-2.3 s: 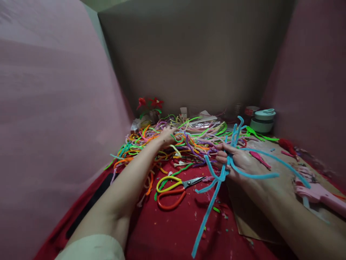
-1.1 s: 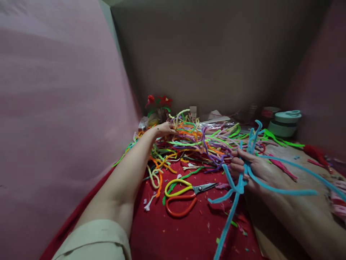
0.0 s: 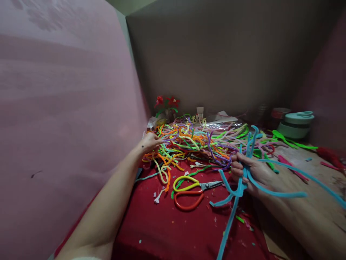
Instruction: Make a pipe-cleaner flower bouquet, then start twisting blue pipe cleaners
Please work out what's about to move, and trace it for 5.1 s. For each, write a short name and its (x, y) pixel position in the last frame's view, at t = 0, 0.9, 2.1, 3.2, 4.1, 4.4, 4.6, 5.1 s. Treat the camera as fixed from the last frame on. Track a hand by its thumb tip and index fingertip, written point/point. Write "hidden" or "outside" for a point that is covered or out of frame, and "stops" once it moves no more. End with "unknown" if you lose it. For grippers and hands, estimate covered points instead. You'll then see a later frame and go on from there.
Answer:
bunch of blue pipe cleaners: (244, 177) (237, 177) (244, 174) (231, 162) (226, 167) (226, 167) (223, 169) (234, 199)
single blue pipe cleaner: hidden hidden hidden (210, 153) (209, 148) (199, 139) (198, 139) (198, 142)
left hand: (167, 143)/(161, 147) (170, 133)/(170, 132) (210, 182)/(216, 181) (197, 160)/(196, 165) (192, 156)/(192, 154) (187, 151)/(187, 150) (186, 152)/(188, 153) (185, 151)/(187, 150)
right hand: (236, 156)/(236, 158) (229, 157)/(229, 160) (241, 148)/(238, 162) (227, 158)/(232, 158) (235, 154)/(229, 158) (241, 149)/(232, 150) (236, 151)/(231, 153) (227, 175)/(206, 159)

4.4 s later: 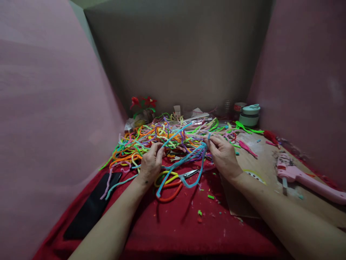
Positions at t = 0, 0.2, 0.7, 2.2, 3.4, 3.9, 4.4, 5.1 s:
bunch of blue pipe cleaners: (194, 157) (192, 159) (200, 181) stops
single blue pipe cleaner: (174, 136) (173, 136) (173, 139) (192, 148) (187, 143) (184, 145) stops
left hand: (163, 149)/(165, 148) (163, 149)/(165, 150) (161, 149)/(163, 147) (192, 148)/(189, 150) (197, 152)/(195, 156) (189, 146)/(191, 149) (191, 149)/(193, 155) (195, 152)/(190, 161)
right hand: (207, 140)/(201, 142) (204, 142)/(201, 144) (199, 164)/(180, 153) (204, 140)/(198, 136) (191, 154)/(192, 167) (194, 155)/(191, 159) (193, 160)/(194, 159) (191, 155)/(196, 162)

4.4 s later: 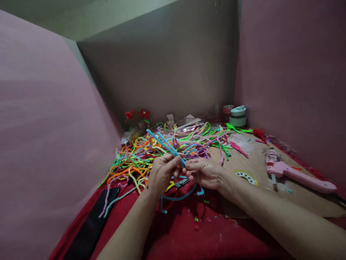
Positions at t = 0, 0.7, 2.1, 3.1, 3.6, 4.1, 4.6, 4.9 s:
left hand: (181, 157)/(184, 162) (185, 159)/(182, 169) (178, 155)/(177, 156) (177, 156)/(178, 157) (177, 166)/(178, 170) (177, 158)/(175, 163) (176, 160)/(174, 167) (175, 156)/(173, 163)
right hand: (185, 168)/(185, 166) (181, 163)/(188, 169) (182, 160)/(184, 165) (179, 158)/(180, 162) (181, 165)/(182, 169) (182, 160)/(181, 166) (179, 165)/(180, 171) (177, 163)/(177, 167)

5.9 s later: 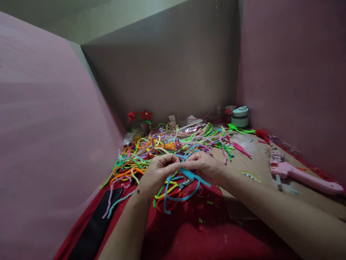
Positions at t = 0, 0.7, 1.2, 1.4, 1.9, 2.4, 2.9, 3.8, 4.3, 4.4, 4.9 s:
single blue pipe cleaner: (183, 168) (182, 167) (183, 166) (183, 166) (182, 165) (184, 166) (192, 160) (188, 157) stops
left hand: (181, 165)/(177, 169) (183, 159)/(178, 164) (183, 160)/(181, 163) (181, 160)/(179, 165) (181, 158)/(178, 165) (182, 158)/(182, 160) (192, 171)/(198, 171) (187, 167)/(189, 171) (188, 168)/(187, 171) (187, 167)/(187, 170) (185, 169)/(186, 171)
right hand: (182, 163)/(186, 171) (180, 168)/(182, 170) (181, 168)/(182, 174) (181, 170)/(181, 173) (180, 173)/(183, 178) (179, 166)/(182, 169) (188, 153)/(191, 154) (189, 159)/(192, 163) (188, 160)/(191, 164) stops

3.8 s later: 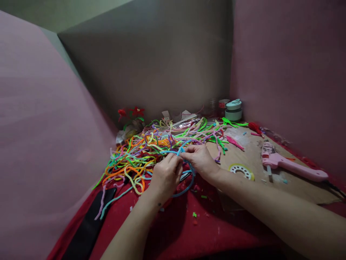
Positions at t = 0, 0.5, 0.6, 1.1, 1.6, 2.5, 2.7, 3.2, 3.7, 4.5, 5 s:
left hand: (180, 164)/(182, 167) (181, 164)/(180, 167) (180, 163)/(180, 166) (178, 165)/(180, 167) (179, 161)/(182, 157) (180, 160)/(177, 163) (179, 161)/(176, 166) (180, 166)/(181, 159) (182, 166)/(183, 164) (181, 162)/(179, 170) (180, 159)/(179, 163)
right hand: (182, 155)/(185, 159) (181, 156)/(184, 160) (180, 156)/(183, 161) (179, 157)/(185, 163) (178, 151)/(184, 156) (176, 156)/(179, 159) (176, 155)/(178, 157) (178, 156)/(183, 156) (182, 148)/(184, 151) (177, 149)/(182, 159) (175, 151)/(181, 158)

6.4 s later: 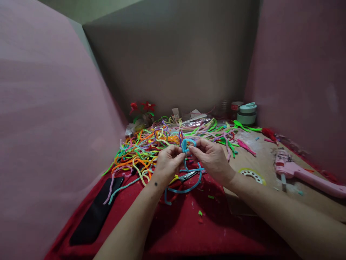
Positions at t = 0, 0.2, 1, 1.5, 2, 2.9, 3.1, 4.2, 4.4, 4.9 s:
single blue pipe cleaner: (186, 145) (186, 145) (187, 147) (191, 152) (190, 153) (190, 152) (187, 148) (185, 158) (186, 158) (190, 146)
left hand: (188, 154)/(184, 155) (188, 154)/(186, 153) (189, 153)/(186, 154) (191, 158)/(188, 156) (186, 161)/(187, 160) (193, 159)/(188, 163) (191, 156)/(185, 159) (188, 155)/(188, 159) (187, 155)/(187, 158) (190, 156)/(186, 157)
right hand: (190, 148)/(193, 153) (190, 150)/(192, 155) (189, 146)/(189, 154) (188, 147)/(192, 152) (190, 146)/(194, 151) (189, 148)/(193, 154) (188, 152)/(189, 153) (184, 162)/(188, 169) (185, 164)/(190, 169) (187, 152)/(194, 156)

